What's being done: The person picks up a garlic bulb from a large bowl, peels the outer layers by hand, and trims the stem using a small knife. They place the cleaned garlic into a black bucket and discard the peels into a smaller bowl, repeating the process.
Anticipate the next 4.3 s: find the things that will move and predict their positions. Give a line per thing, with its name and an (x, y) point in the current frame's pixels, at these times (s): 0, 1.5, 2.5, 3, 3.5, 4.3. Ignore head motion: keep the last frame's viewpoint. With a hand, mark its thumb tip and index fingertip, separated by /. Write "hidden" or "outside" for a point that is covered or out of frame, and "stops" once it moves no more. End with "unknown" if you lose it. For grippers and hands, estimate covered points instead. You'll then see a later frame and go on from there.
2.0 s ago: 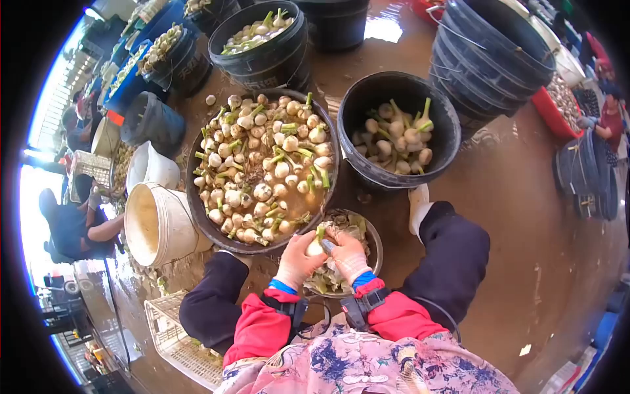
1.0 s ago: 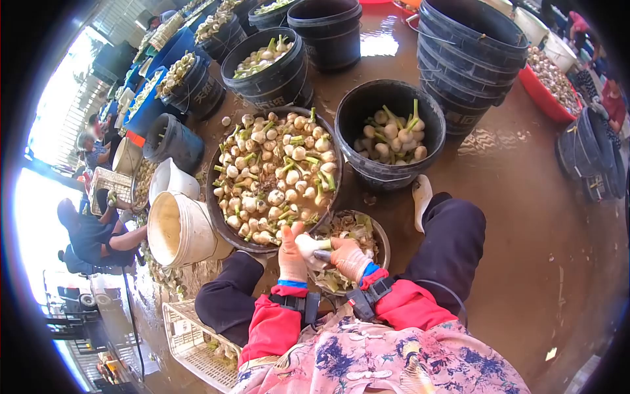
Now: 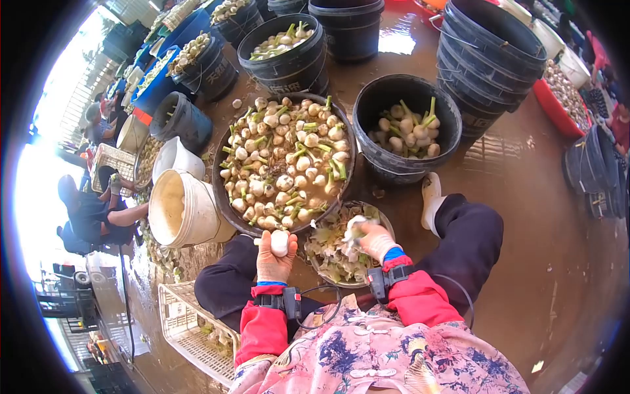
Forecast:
small knife: (354, 241) (352, 221) (338, 229) (345, 231) (325, 249) (345, 230)
small garlic bulb: hidden (320, 177) (327, 228) (324, 226) (308, 222) (331, 231)
left hand: (264, 232)/(279, 232) (326, 179)/(319, 173) (334, 241)/(330, 218) (314, 229)/(319, 213) (299, 219)/(299, 209) (322, 231)/(323, 220)
right hand: (354, 240)/(352, 226) (349, 213)/(349, 211) (333, 227)/(332, 213) (339, 227)/(335, 213) (331, 262)/(327, 255) (342, 226)/(337, 211)

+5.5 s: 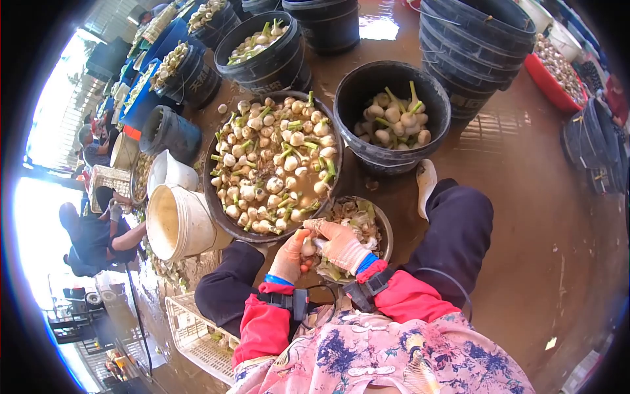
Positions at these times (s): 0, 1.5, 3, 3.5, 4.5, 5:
small knife: (319, 243) (331, 231) (343, 220) (344, 210) (329, 230) (336, 227)
small garlic bulb: (308, 248) (315, 238) (311, 204) (309, 194) (310, 232) (311, 258)
garlic bulb with long stem: hidden hidden hidden (316, 188) (316, 236) (314, 230)
left hand: (303, 233)/(312, 237) (311, 243)/(307, 224) (312, 184)/(312, 185) (317, 181)/(317, 176) (326, 246)/(314, 223) (296, 231)/(309, 218)
right hand: (317, 243)/(308, 225) (329, 230)/(323, 215) (343, 220)/(338, 212) (341, 207)/(341, 200) (326, 230)/(325, 214) (330, 224)/(324, 208)

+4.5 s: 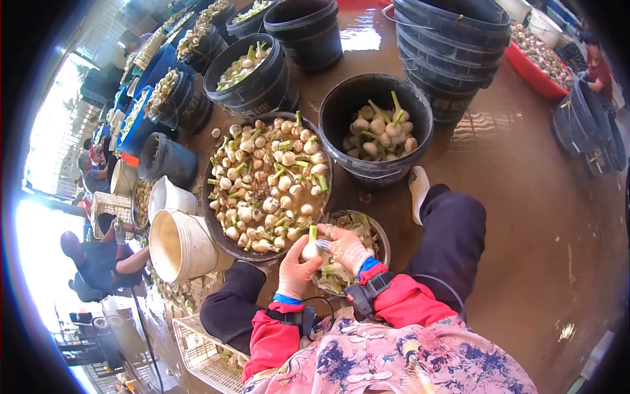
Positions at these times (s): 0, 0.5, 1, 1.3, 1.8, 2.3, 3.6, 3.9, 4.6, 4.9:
small knife: (323, 244) (327, 241) (328, 237) (332, 239) (326, 245) (330, 245) (337, 240) (332, 239) (340, 229) (339, 226)
small garlic bulb: (304, 248) (306, 272) (307, 270) (307, 269) (298, 275) (289, 281) (313, 171) (266, 147) hidden hidden
garlic bulb with long stem: (311, 251) (308, 247) (313, 245) (311, 245) (312, 249) (302, 254) (373, 131) (401, 130) stops
garlic bulb with green stem: hidden hidden hidden hidden hidden hidden hidden hidden (316, 191) (316, 206)
left hand: (320, 260)/(308, 239) (289, 247)/(302, 234) (325, 253)/(302, 229) (293, 237)/(316, 242) (313, 250)/(310, 244) (293, 266)/(287, 257) (287, 148)/(307, 140) (254, 137)/(266, 139) (320, 189)/(315, 188) (317, 209)/(318, 202)
right hand: (319, 244)/(318, 230) (322, 239)/(315, 224) (329, 240)/(320, 229) (331, 242)/(322, 230) (321, 243)/(318, 224) (335, 242)/(327, 230) (338, 244)/(332, 230) (337, 244)/(329, 230) (337, 230)/(337, 224) (335, 223)/(338, 214)

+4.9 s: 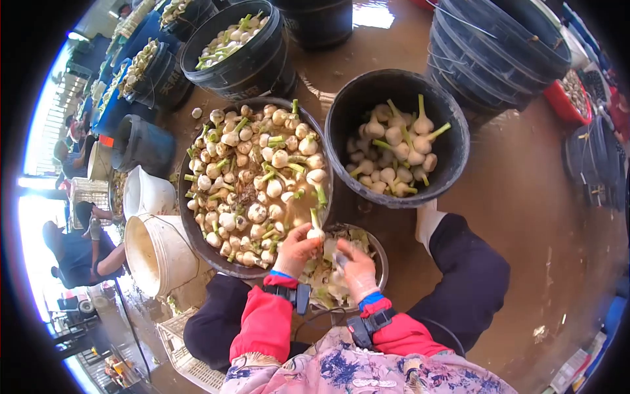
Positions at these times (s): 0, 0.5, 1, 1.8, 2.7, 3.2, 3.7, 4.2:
small knife: (341, 259) (335, 277) (331, 281) (325, 293) (328, 283) (338, 261) (334, 264) (329, 283)
garlic bulb with green stem: (315, 233) (325, 289) (317, 285) (304, 303) (218, 145) hidden hidden hidden
garlic bulb with green stem: hidden hidden hidden hidden hidden hidden (320, 264) (321, 297)
left hand: (316, 239)/(317, 226) (332, 296)/(325, 280) (305, 290)/(308, 272) (294, 295)/(298, 296) (207, 170)/(220, 157) (304, 203)/(303, 191) (320, 273)/(315, 251) (328, 305)/(319, 284)
right hand: (337, 256)/(340, 243) (336, 279)/(333, 258) (332, 284)/(324, 267) (322, 293)/(314, 274) (331, 282)/(321, 269) (335, 259)/(335, 247) (334, 267)/(330, 247) (326, 282)/(326, 267)

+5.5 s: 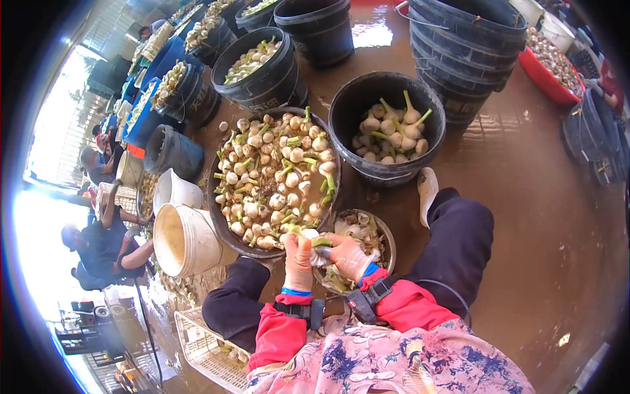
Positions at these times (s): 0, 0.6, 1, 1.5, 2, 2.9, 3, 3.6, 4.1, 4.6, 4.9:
small knife: (324, 252) (341, 256) (325, 254) (336, 244) (341, 242) (336, 228) (331, 234) (335, 242) (329, 241) (330, 241) (337, 236)
garlic bulb with green stem: (309, 238) (292, 259) (307, 254) (315, 238) (379, 137) hidden hidden hidden hidden hidden hidden
garlic bulb with thin pale stem: hidden hidden hidden hidden hidden (315, 224) (318, 237) (320, 244) (316, 243) (313, 237) (304, 250)
left hand: (298, 237)/(304, 229) (275, 251)/(285, 245) (292, 255)/(297, 245) (305, 248)/(303, 233) (301, 162)/(305, 159) (315, 228)/(312, 211) (322, 245)/(318, 225) (320, 247)/(313, 227) (326, 248)/(308, 226) (299, 230)/(314, 230) (298, 255)/(305, 241)
right hand: (321, 254)/(312, 244) (346, 250)/(339, 236) (320, 256)/(315, 234) (335, 244)/(330, 230) (338, 241)/(333, 230) (333, 226)/(334, 213) (329, 230)/(329, 216) (329, 240)/(324, 226) (324, 239)/(322, 227) (326, 244)/(319, 228) (337, 239)/(331, 220)

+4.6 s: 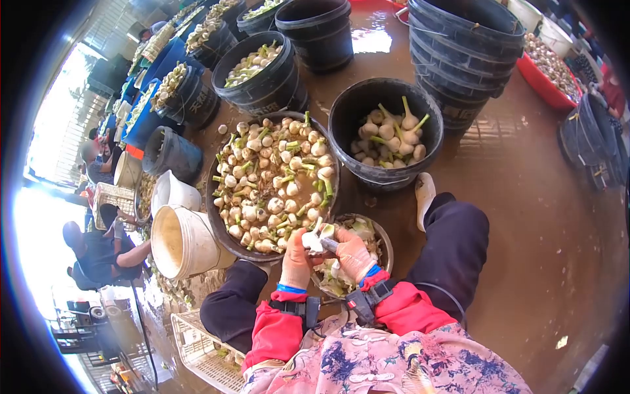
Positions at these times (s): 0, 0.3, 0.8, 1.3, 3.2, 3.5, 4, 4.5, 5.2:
garlic bulb with thin pale stem: (312, 240) (303, 253) (314, 253) (312, 258) hidden hidden hidden hidden hidden
garlic bulb with green stem: hidden hidden hidden hidden hidden (314, 198) (313, 252) (318, 257) (321, 257)
left hand: (298, 233)/(313, 233) (297, 257)/(304, 244) (317, 257)/(309, 249) (303, 261)/(315, 245) (316, 192)/(311, 185) (322, 198)/(318, 198) (322, 259)/(310, 233) (325, 265)/(312, 236) (328, 263)/(315, 242)
right hand: (325, 247)/(318, 231) (335, 243)/(330, 224) (325, 253)/(320, 235) (326, 250)/(320, 232) (332, 241)/(334, 249) (335, 240)/(328, 240) (329, 246)/(325, 230) (327, 248)/(324, 234) (331, 249)/(323, 235)

